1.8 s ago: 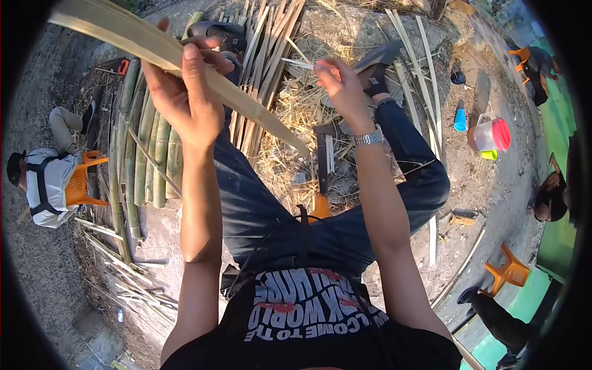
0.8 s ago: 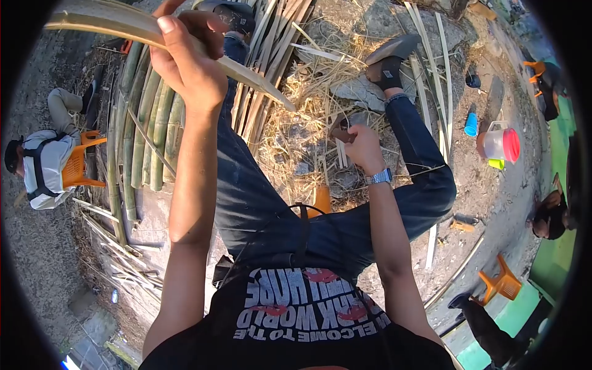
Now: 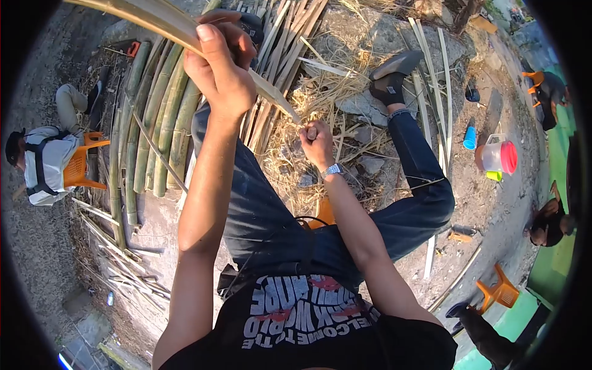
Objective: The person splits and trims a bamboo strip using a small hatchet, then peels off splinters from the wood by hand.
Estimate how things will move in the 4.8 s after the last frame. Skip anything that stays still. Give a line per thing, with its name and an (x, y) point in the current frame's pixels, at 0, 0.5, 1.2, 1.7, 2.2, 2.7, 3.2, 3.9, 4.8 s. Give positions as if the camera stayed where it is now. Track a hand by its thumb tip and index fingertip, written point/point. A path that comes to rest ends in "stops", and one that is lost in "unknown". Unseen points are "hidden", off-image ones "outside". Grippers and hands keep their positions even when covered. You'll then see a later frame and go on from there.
long split bamboo strip: (217, 55) (184, 40) (286, 29) (291, 32) (286, 47) (271, 38) (264, 41) (243, 20) (190, 41)
small hatchet with wooden handle: (312, 134) (332, 160) (366, 142) (365, 102) (419, 99) (323, 105) (307, 122) (314, 137) (330, 104)
left hand: (198, 24)/(237, 13) (101, 5)/outside outside outside outside outside outside outside (91, 11)/(135, 16)
right hand: (303, 127)/(309, 124) (347, 172)/(352, 165) (362, 151)/(355, 143) (365, 108)/(352, 134) (416, 102)/(376, 120) (320, 120)/(319, 136) (303, 128)/(308, 142) (311, 131)/(313, 148) (326, 113)/(316, 124)

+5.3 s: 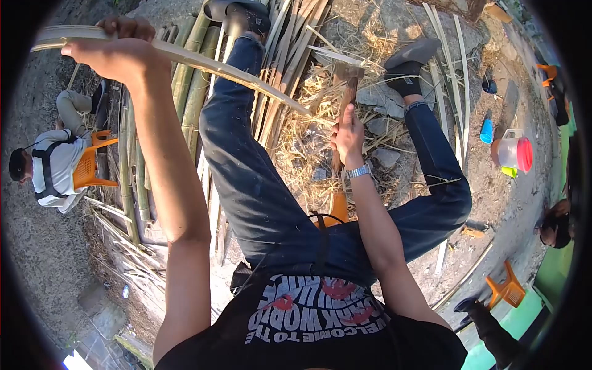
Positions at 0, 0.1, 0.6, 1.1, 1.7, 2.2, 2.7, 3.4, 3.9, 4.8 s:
long split bamboo strip: (176, 54) (177, 56) (169, 62) (165, 75) (165, 66) (166, 72) (153, 67) (225, 54) (212, 57) (206, 24)
small hatchet with wooden handle: (349, 100) (357, 93) (344, 93) (328, 114) (321, 118) (331, 80) (332, 94) (333, 121) (425, 92) (358, 96)
left hand: (65, 50)/(118, 27) (63, 58)/(114, 31) (58, 72)/(106, 46) (60, 84)/(99, 62) (61, 76)/(106, 58) (62, 81)/(104, 61) (57, 76)/(107, 52) (91, 27)/(148, 20) unknown
right hand: (352, 101)/(337, 120) (356, 99)/(339, 114) (339, 102)/(329, 116) (319, 123)/(322, 125) (317, 119)/(318, 139) (324, 90)/(320, 106) (334, 101)/(323, 126) (342, 131)/(334, 163) (426, 121)/(366, 149) (368, 116)/(348, 160)

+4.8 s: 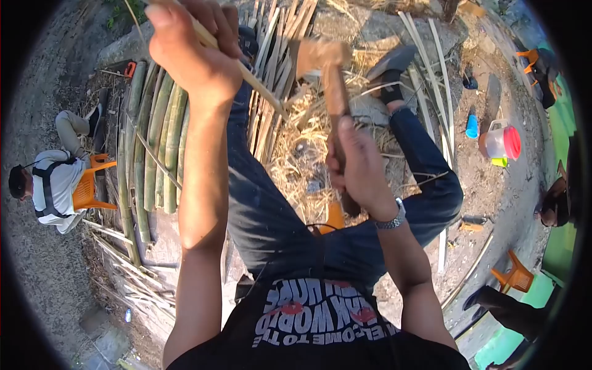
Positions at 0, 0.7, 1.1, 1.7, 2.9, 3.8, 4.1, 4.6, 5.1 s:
long split bamboo strip: (217, 48) (214, 65) (233, 56) (217, 36) (182, 60) (190, 61) (190, 64) (173, 79) (161, 88)
small hatchet with wooden handle: (337, 102) (351, 91) (367, 83) (346, 70) (315, 112) (297, 148) (320, 105) (318, 101) (304, 130)
left hand: (134, 21)/(207, 25) (102, 34)/(189, 33) (134, 7)/(210, 18) outside (93, 36)/(135, 34) (105, 24)/(136, 31) (101, 25)/(133, 34) (76, 66)/(116, 60) (68, 90)/(111, 70)
right hand: (346, 117)/(334, 158) (359, 112)/(341, 156) (373, 96)/(344, 142) (338, 95)/(316, 125) (318, 119)/(306, 138) (298, 148)/(302, 161) (322, 109)/(309, 127) (320, 106)/(305, 129) (302, 134)/(304, 154)

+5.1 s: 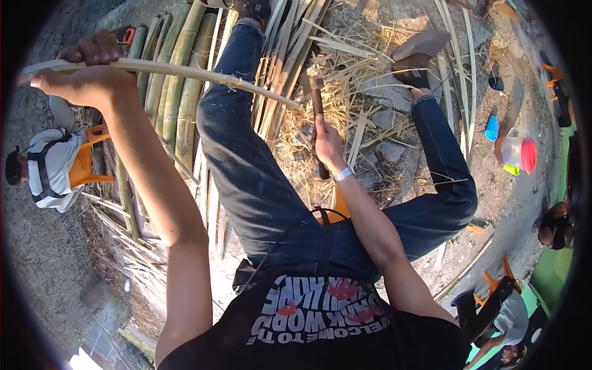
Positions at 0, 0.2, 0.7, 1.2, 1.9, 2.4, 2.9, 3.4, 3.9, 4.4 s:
long split bamboo strip: (143, 66) (144, 63) (148, 56) (144, 72) (138, 92) (135, 96) (139, 89) (117, 106) (24, 220) (205, 138)
small hatchet with wooden handle: (318, 109) (327, 115) (313, 122) (308, 129) (324, 120) (314, 130) (309, 135) (357, 85) (377, 123) (518, 164)
left hand: (31, 93)/(79, 55) (33, 93)/(83, 55) (38, 75)/(80, 47) (31, 96)/(79, 66) (28, 136)/(72, 94) (28, 134)/(72, 99) (29, 122)/(74, 88) unknown
right hand: (316, 114)/(316, 135) (323, 126)/(311, 134) (312, 125)/(313, 144) (306, 129)/(310, 149) (323, 118)/(321, 142) (313, 128)/(315, 149) (308, 129)/(310, 147) (361, 89)/(344, 114) (370, 122)/(365, 140) (504, 173)/(502, 186)

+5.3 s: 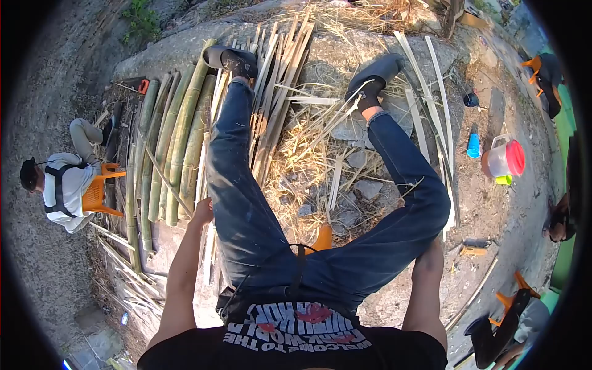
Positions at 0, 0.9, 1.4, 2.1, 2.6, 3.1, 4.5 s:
small hatchet with wooden handle: hidden (441, 291) (265, 176) (323, 181) (365, 196) (397, 183) (303, 186)
long split bamboo strip: hidden (470, 248) (204, 200) (121, 197) (131, 129) (139, 86) (182, 136)
left hand: (216, 205)/(216, 199) (250, 179)/(252, 168) (72, 229)/(91, 128) (72, 184)/(93, 202) (48, 132)/(107, 127) (63, 65)/(121, 87) (53, 66)/(108, 52)
right hand: (421, 222)/(420, 226) (436, 274)/(444, 277) (311, 245)/(355, 210) (316, 200)/(312, 214) (366, 240)/(317, 240) (401, 229)/(344, 223) (304, 181)/(303, 204)

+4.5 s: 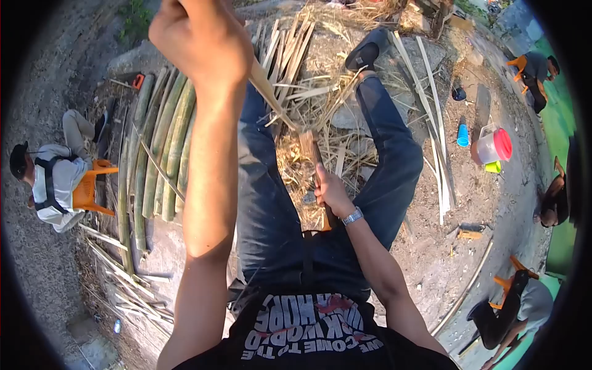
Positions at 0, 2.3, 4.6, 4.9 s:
small hatchet with wooden handle: (316, 165) (294, 132) (311, 130) (348, 84)
long split bamboo strip: (250, 69) (241, 51) (256, 50) (249, 57)
right hand: (317, 159)/(316, 183) (293, 141)/(293, 160) (314, 122)/(313, 145) (347, 89)/(323, 112)

